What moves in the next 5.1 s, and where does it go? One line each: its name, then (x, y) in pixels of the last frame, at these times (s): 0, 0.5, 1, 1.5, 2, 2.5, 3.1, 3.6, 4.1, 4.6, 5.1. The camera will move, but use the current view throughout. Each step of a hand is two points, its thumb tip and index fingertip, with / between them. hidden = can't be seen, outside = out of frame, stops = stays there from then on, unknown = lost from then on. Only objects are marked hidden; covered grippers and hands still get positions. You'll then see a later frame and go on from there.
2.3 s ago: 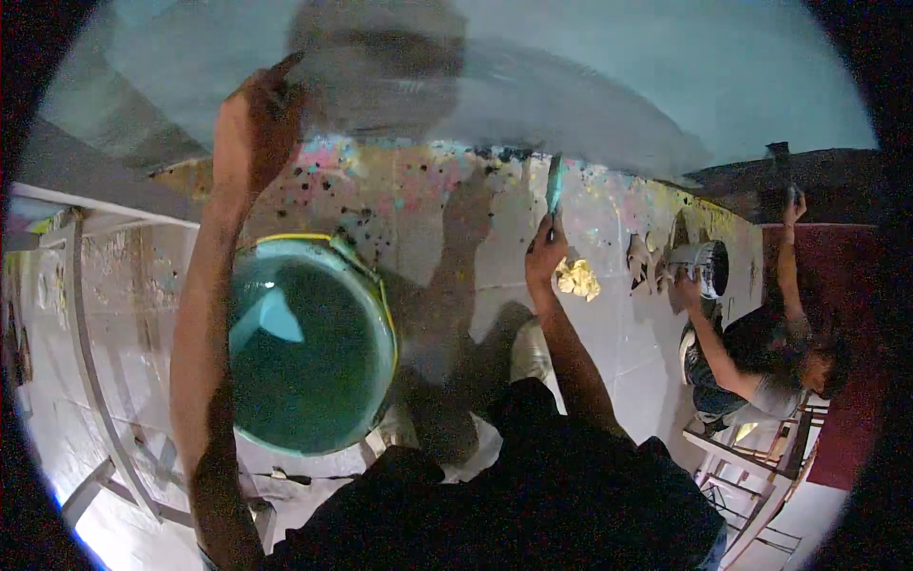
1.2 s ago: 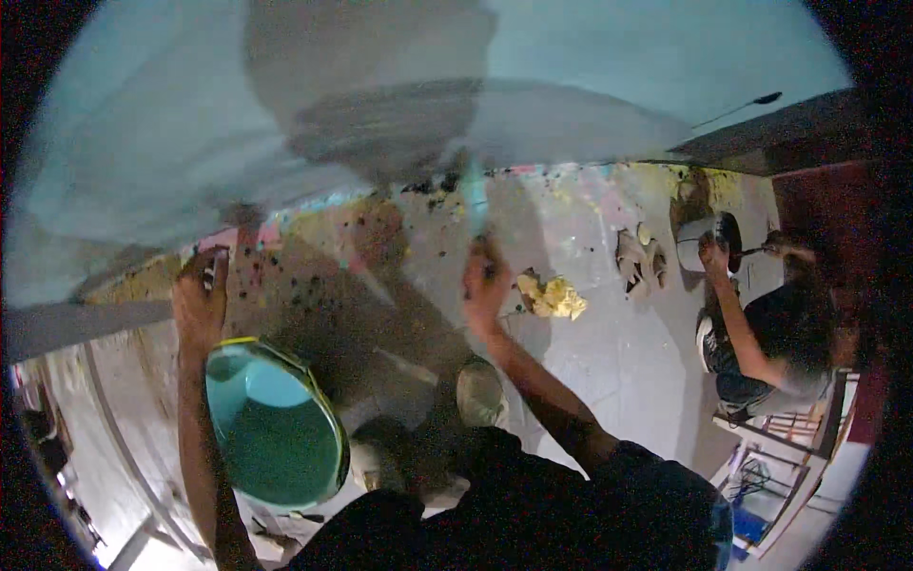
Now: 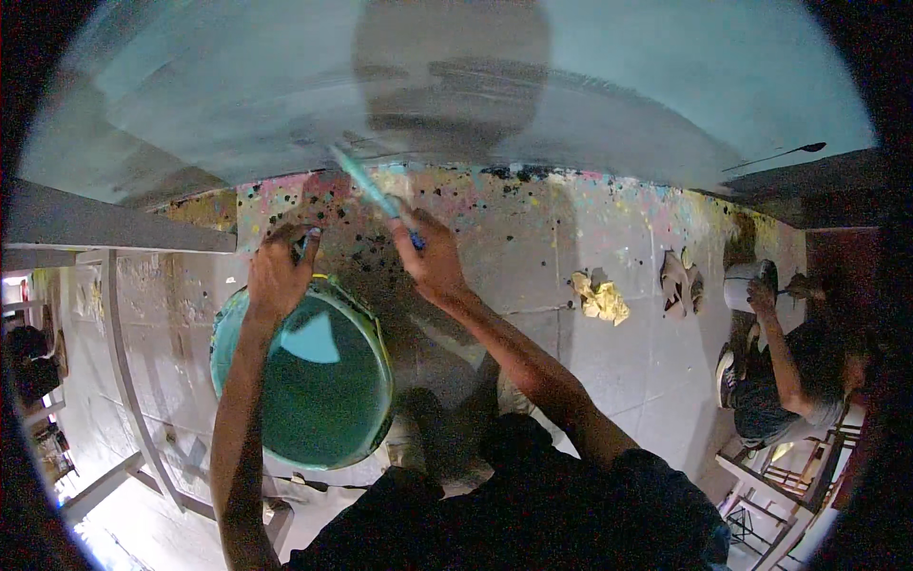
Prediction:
teal paintbrush: (374, 193) (628, 187) (360, 190) (549, 211) (430, 171) (464, 212) (562, 204) (382, 186) (534, 213) (512, 182) (457, 195)
right hand: (412, 217)/(412, 214) (617, 215)/(607, 217) (380, 220)/(386, 210) (531, 236)/(528, 234) (453, 195)/(449, 191) (473, 235)/(474, 223) (557, 229)/(548, 240) (400, 215)/(401, 212) (533, 246)/(534, 240) (528, 209)/(528, 200) (469, 221)/(468, 225)

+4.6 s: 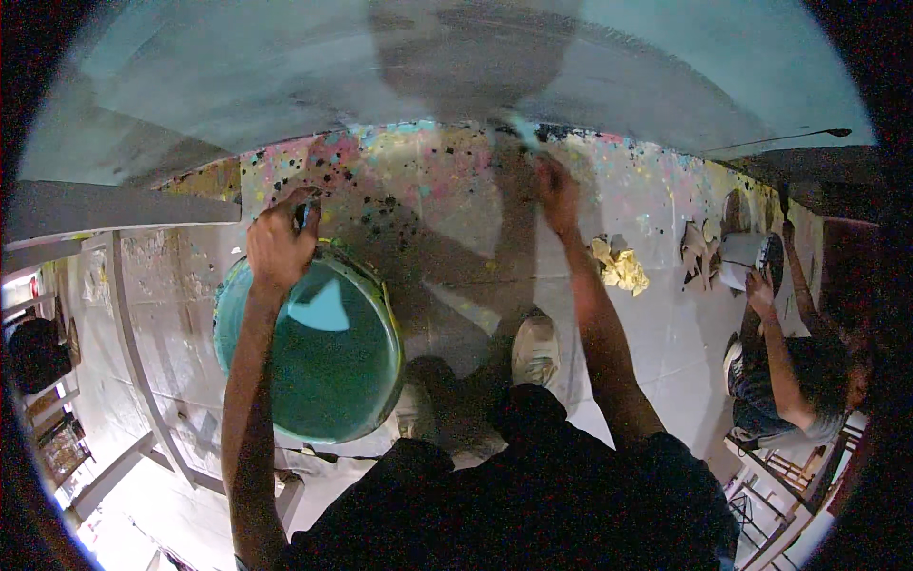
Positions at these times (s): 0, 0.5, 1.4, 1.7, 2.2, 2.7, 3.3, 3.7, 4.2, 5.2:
teal paintbrush: (529, 141) (471, 154) (494, 152) (420, 180) (494, 227) (492, 216) (469, 220) (468, 216) (332, 125) (96, 347)
tall white wooden stool: (126, 343) (126, 343) (122, 338) (120, 356) (90, 393) (90, 408) (98, 461) (126, 498) (141, 469) (123, 460)
left hand: (315, 206)/(312, 191) (314, 205)/(311, 192) (164, 180)/(153, 190) (175, 185)/(168, 188) (179, 207)/(175, 211) (180, 247)/(178, 252) (184, 369)/(181, 374) (206, 458)/(194, 446) (165, 454)/(153, 451) (190, 381)/(183, 370)
right hand: (547, 170)/(547, 160) (484, 181)/(483, 185) (506, 179)/(501, 185) (452, 230)/(451, 218) (515, 262)/(515, 248) (511, 251)/(513, 235) (496, 254)/(496, 235) (495, 244)/(490, 240) (390, 180)/(401, 169) (120, 408)/(122, 397)

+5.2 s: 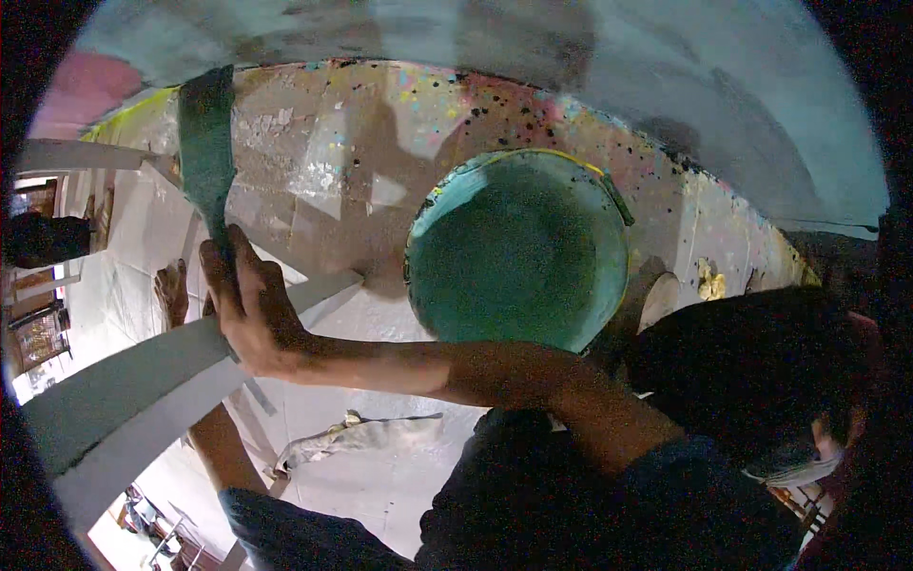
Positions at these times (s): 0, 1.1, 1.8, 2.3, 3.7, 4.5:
teal paintbrush: (210, 168) (221, 389) (235, 404) (573, 163) (553, 185) (552, 199)
teal paint bucket with yellow handle: (516, 254) (516, 254) (516, 254) (523, 258) (545, 236) (543, 233)
tall white wooden stool: (150, 364) (208, 480) (229, 444) (238, 370) stops
left hand: (259, 289)/(252, 274) (254, 426)/(240, 410) (349, 368)/(334, 350) (418, 291)/(402, 282) (459, 208)/(434, 209) (461, 201)/(443, 203)
right hand: (207, 276)/(214, 260) (287, 465)/(261, 438) (284, 447)/(281, 431) (605, 193)/(612, 195) (581, 199)/(585, 219) (586, 220)/(589, 213)

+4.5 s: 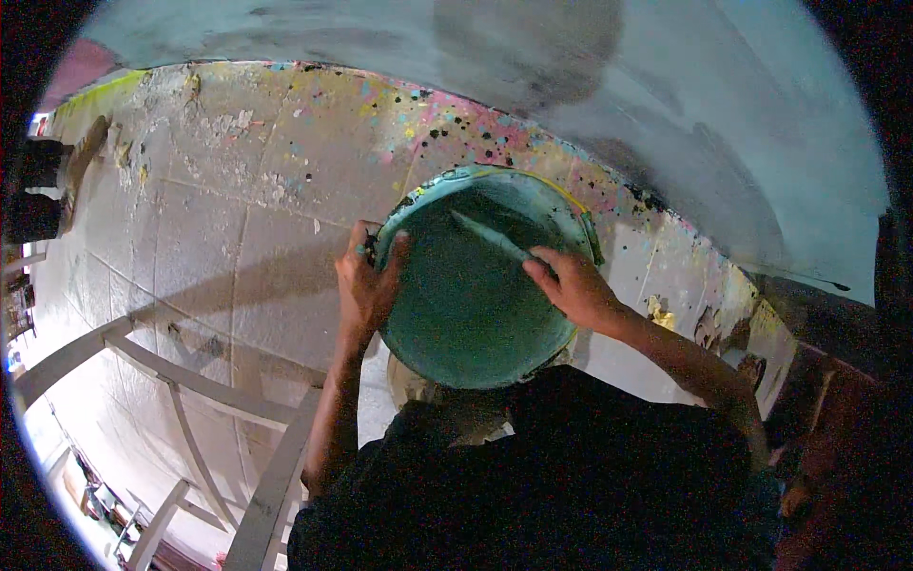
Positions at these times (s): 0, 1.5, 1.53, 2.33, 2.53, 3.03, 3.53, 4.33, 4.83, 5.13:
teal paintbrush: (498, 240) (597, 184) (593, 185) (450, 121) (572, 157) (499, 143) (634, 220) (576, 166) (644, 214) (449, 169)
teal paint bucket with yellow handle: (482, 277) (378, 247) (370, 243) (283, 223) stops
left hand: (401, 238)/(384, 239) (256, 252)/(270, 253) (249, 256)/(263, 254) (203, 289)/(217, 276) (206, 292)/(216, 279) (206, 291)/(213, 280) (205, 298)/(213, 284) (205, 290)/(211, 277) (204, 288)/(210, 274) (192, 292)/(204, 279)
right hand: (529, 266)/(535, 256) (612, 221)/(600, 230) (605, 220)/(593, 228) (461, 158)/(460, 151) (565, 186)/(563, 183) (500, 175)/(499, 174) (621, 232)/(618, 226) (560, 199)/(563, 197) (628, 227)/(620, 218) (474, 199)/(476, 214)

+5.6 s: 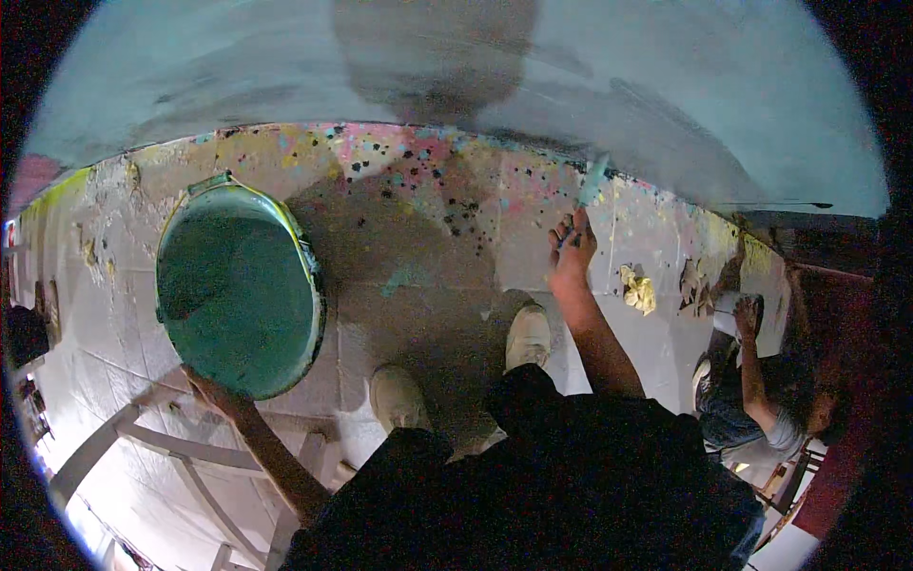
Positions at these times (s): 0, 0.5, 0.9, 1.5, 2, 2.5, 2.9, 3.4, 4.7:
teal paintbrush: (589, 193) (399, 122) (653, 179) (524, 101) (547, 114) (651, 142) (562, 114) (664, 139) (454, 126)
right hand: (577, 210)/(570, 203) (413, 163)/(407, 160) (639, 205)/(632, 193) (542, 153)/(530, 151) (551, 155)/(537, 151) (651, 192)/(651, 172) (568, 157)/(552, 149) (660, 188)/(651, 172) (453, 163)/(446, 167)

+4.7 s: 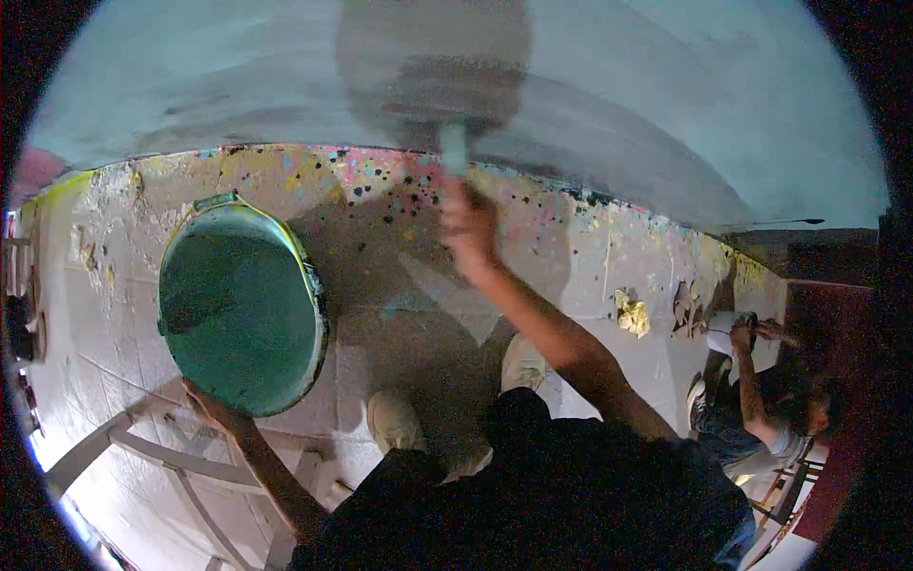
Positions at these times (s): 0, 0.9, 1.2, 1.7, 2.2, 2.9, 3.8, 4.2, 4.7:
teal paintbrush: (454, 154) (399, 172) (419, 172) (431, 182) (548, 206) (372, 161) (315, 180) (466, 185) (349, 158)
teal paint bucket with yellow handle: (242, 308) (242, 308) (228, 321) (233, 316) (239, 310) (236, 303) (197, 295) (199, 292) (205, 291)
left hand: (185, 385)/(190, 370) (183, 380)/(191, 368) (187, 403)/(186, 396) unknown
right hand: (453, 191)/(445, 194) (412, 207)/(411, 204) (420, 189)/(417, 201) (420, 214)/(424, 211) (534, 223)/(532, 217) (379, 189)/(385, 200) (328, 202)/(328, 215) (461, 212)/(458, 213) (342, 205)/(354, 201)

